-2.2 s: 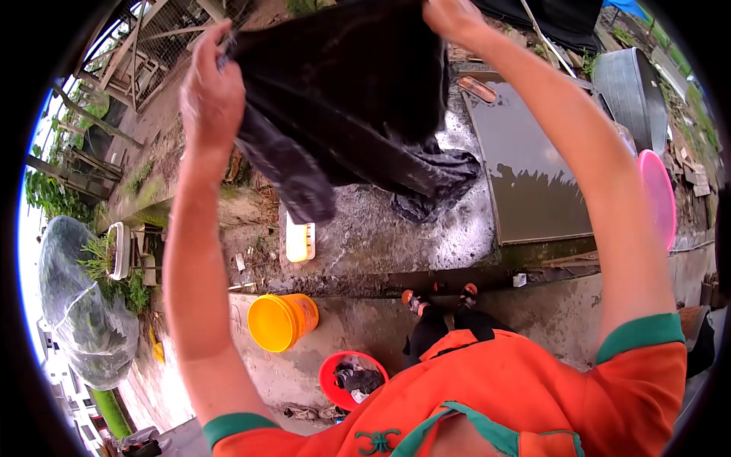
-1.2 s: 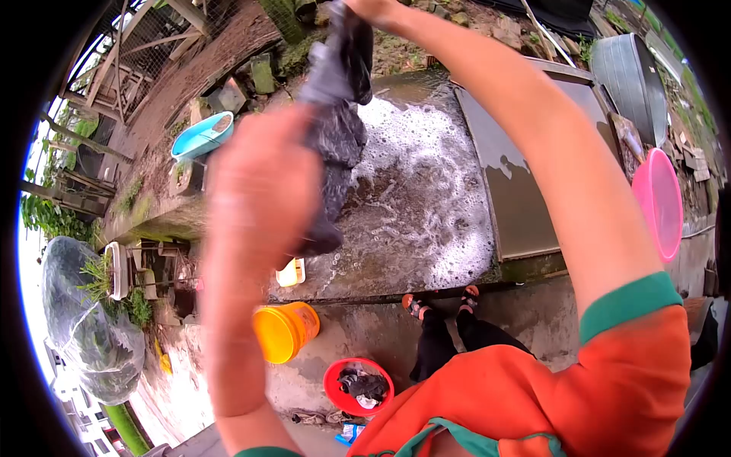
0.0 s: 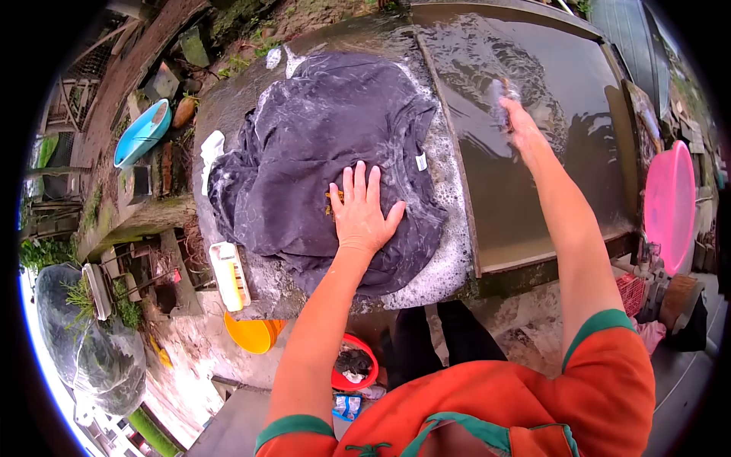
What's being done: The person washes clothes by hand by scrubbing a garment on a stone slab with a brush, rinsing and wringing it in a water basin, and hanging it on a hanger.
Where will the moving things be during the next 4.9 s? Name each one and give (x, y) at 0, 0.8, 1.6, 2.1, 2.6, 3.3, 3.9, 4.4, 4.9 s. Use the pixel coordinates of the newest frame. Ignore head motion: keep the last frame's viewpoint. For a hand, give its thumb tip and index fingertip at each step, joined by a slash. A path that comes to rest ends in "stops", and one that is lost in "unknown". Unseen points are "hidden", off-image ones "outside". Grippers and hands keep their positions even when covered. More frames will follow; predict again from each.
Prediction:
dark grey T-shirt: (331, 166) (319, 174) (325, 176) (329, 193) (315, 190) (334, 193) (301, 206) stops
wooden scrub brush: (503, 103) (374, 227) (387, 56) (441, 138) (359, 194) (367, 61) (449, 102) (283, 128) (307, 98)
left hand: (399, 205)/(373, 168) (400, 272)/(365, 225) (435, 238)/(421, 205) (424, 286)/(420, 261) (420, 267)/(422, 228) (442, 210)/(438, 186) (360, 231)/(346, 217) (408, 267)/(392, 233) (415, 313)/(402, 280)
right hand: (501, 93)/(491, 96) (381, 191)/(357, 175) (399, 68)/(395, 48) (453, 153)/(446, 130) (380, 190)/(358, 182) (375, 76)/(363, 61) (460, 98)/(454, 82) (306, 141)/(295, 130) (332, 115)/(315, 108)

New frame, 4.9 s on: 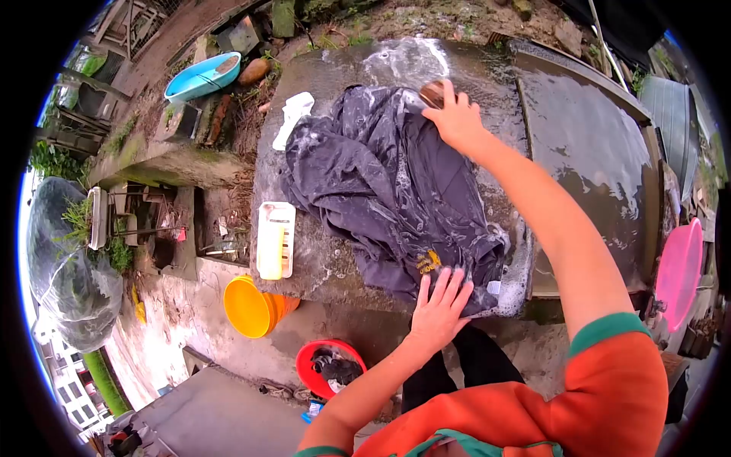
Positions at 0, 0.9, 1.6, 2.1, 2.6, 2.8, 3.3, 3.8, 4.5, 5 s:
dark grey T-shirt: (388, 192) outside (439, 163) (426, 167) (426, 171) (424, 168) (427, 157) (443, 184) (430, 175) (422, 188)
wooden scrub brush: (435, 94) hidden (558, 168) (472, 65) (442, 75) (454, 172) (580, 156) (441, 117) (389, 89) (379, 80)

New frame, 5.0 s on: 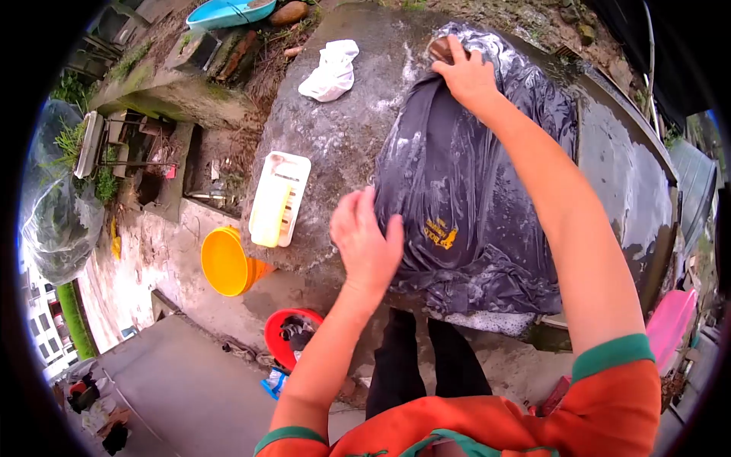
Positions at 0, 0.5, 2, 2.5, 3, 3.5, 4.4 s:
dark grey T-shirt: (474, 183) (513, 210) (502, 190) (492, 193) (498, 192) (554, 206) (517, 195)
wooden scrub brush: (443, 50) (509, 118) (403, 120) (495, 74) (510, 77) (613, 233) (470, 130)
left hand: (400, 226)/(384, 203) (456, 245)/(450, 231) (424, 287)/(439, 271) (424, 286)/(437, 272) (428, 219)/(416, 208) (542, 194)/(536, 189) (499, 290)/(510, 272)
right hand: (454, 72)/(441, 65) (502, 150)/(499, 139) (415, 139)/(407, 117) (477, 122)/(472, 102) (506, 91)/(508, 73) (624, 223)/(617, 218) (491, 151)/(480, 136)

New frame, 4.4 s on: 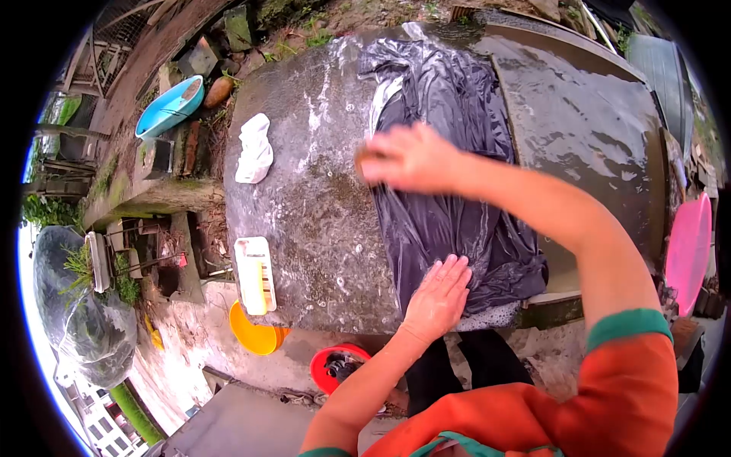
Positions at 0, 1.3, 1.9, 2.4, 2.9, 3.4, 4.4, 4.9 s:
dark grey T-shirt: (451, 194) (414, 229) (361, 297) (425, 237) (407, 197) (412, 205) (422, 191) (426, 184)
wooden scrub brush: (370, 160) (421, 192) (331, 243) (359, 208) (393, 168) (432, 124) (438, 66) (568, 145)
left hand: (464, 292)/(468, 272) (354, 305)/(317, 292) (343, 309)/(322, 304) (305, 343)/(293, 342) (426, 402)/(412, 395) (448, 342)/(467, 312) (437, 314)/(442, 297) (507, 300)/(514, 265)
right hand: (400, 168)/(381, 161) (447, 187)/(433, 165) (361, 187)/(339, 180) (387, 61)/(380, 49) outside (456, 136)/(442, 120) (447, 86)/(436, 66) (572, 126)/(564, 120)

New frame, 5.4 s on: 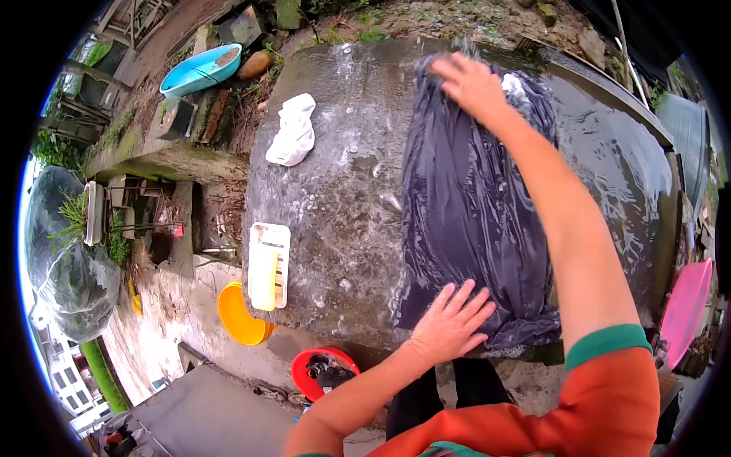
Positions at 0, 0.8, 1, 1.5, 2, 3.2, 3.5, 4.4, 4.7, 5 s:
dark grey T-shirt: (480, 206) (484, 188) (483, 199) (530, 202) (488, 194) (480, 226) (473, 211) (636, 228) (622, 212) (602, 222)
wooden scrub brush: (445, 66) (464, 257) (502, 67) (626, 304) stops
left hand: (483, 339)/(492, 306) (481, 335)/(495, 311) (476, 331)/(494, 308) (493, 225)/(519, 213) (482, 172)/(471, 171) (467, 243)/(466, 226) (457, 189)/(454, 189) (608, 206)/(610, 182) (599, 237)/(608, 204) (597, 229)/(600, 217)
right hand: (446, 94)/(438, 77) (486, 234)/(466, 220) (494, 90)/(490, 70) (557, 152)/(545, 150) (502, 184)/(497, 181) (468, 250)/(478, 237) (467, 203)/(468, 194) (650, 244)/(664, 238) (619, 231)/(635, 217) (615, 221)/(607, 221)

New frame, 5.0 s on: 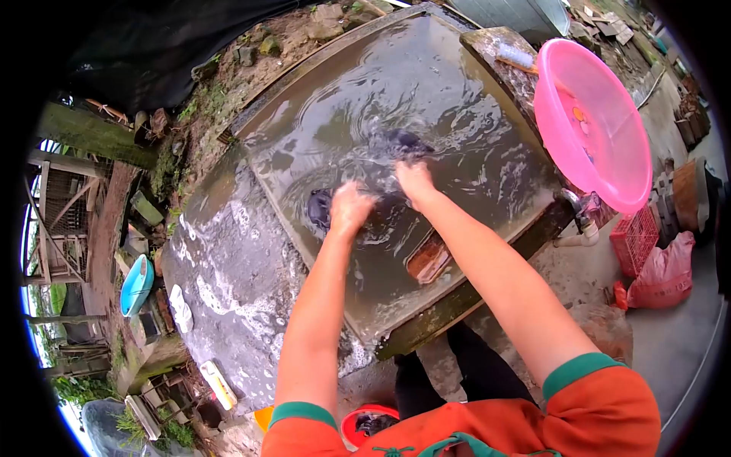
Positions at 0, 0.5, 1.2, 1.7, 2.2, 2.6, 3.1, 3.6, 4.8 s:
dark grey T-shirt: (379, 183) (250, 225) (253, 253) (244, 263) (246, 266) (242, 278) (245, 288) (248, 282) (360, 184)
left hand: (368, 199)/(367, 185) (217, 271)/(208, 234) (228, 247)/(231, 253) (227, 248)/(231, 251) (220, 245)/(221, 246) (232, 263)/(236, 263) (238, 301)/(241, 295) (221, 256)/(231, 261) (355, 214)/(344, 198)
right hand: (393, 165)/(403, 166) (294, 167)/(270, 180) (223, 255)/(227, 242) (220, 253)/(227, 243) (221, 247)/(230, 239) (227, 277)/(236, 267) (250, 308)/(248, 298) (222, 259)/(236, 261) (392, 161)/(385, 177)

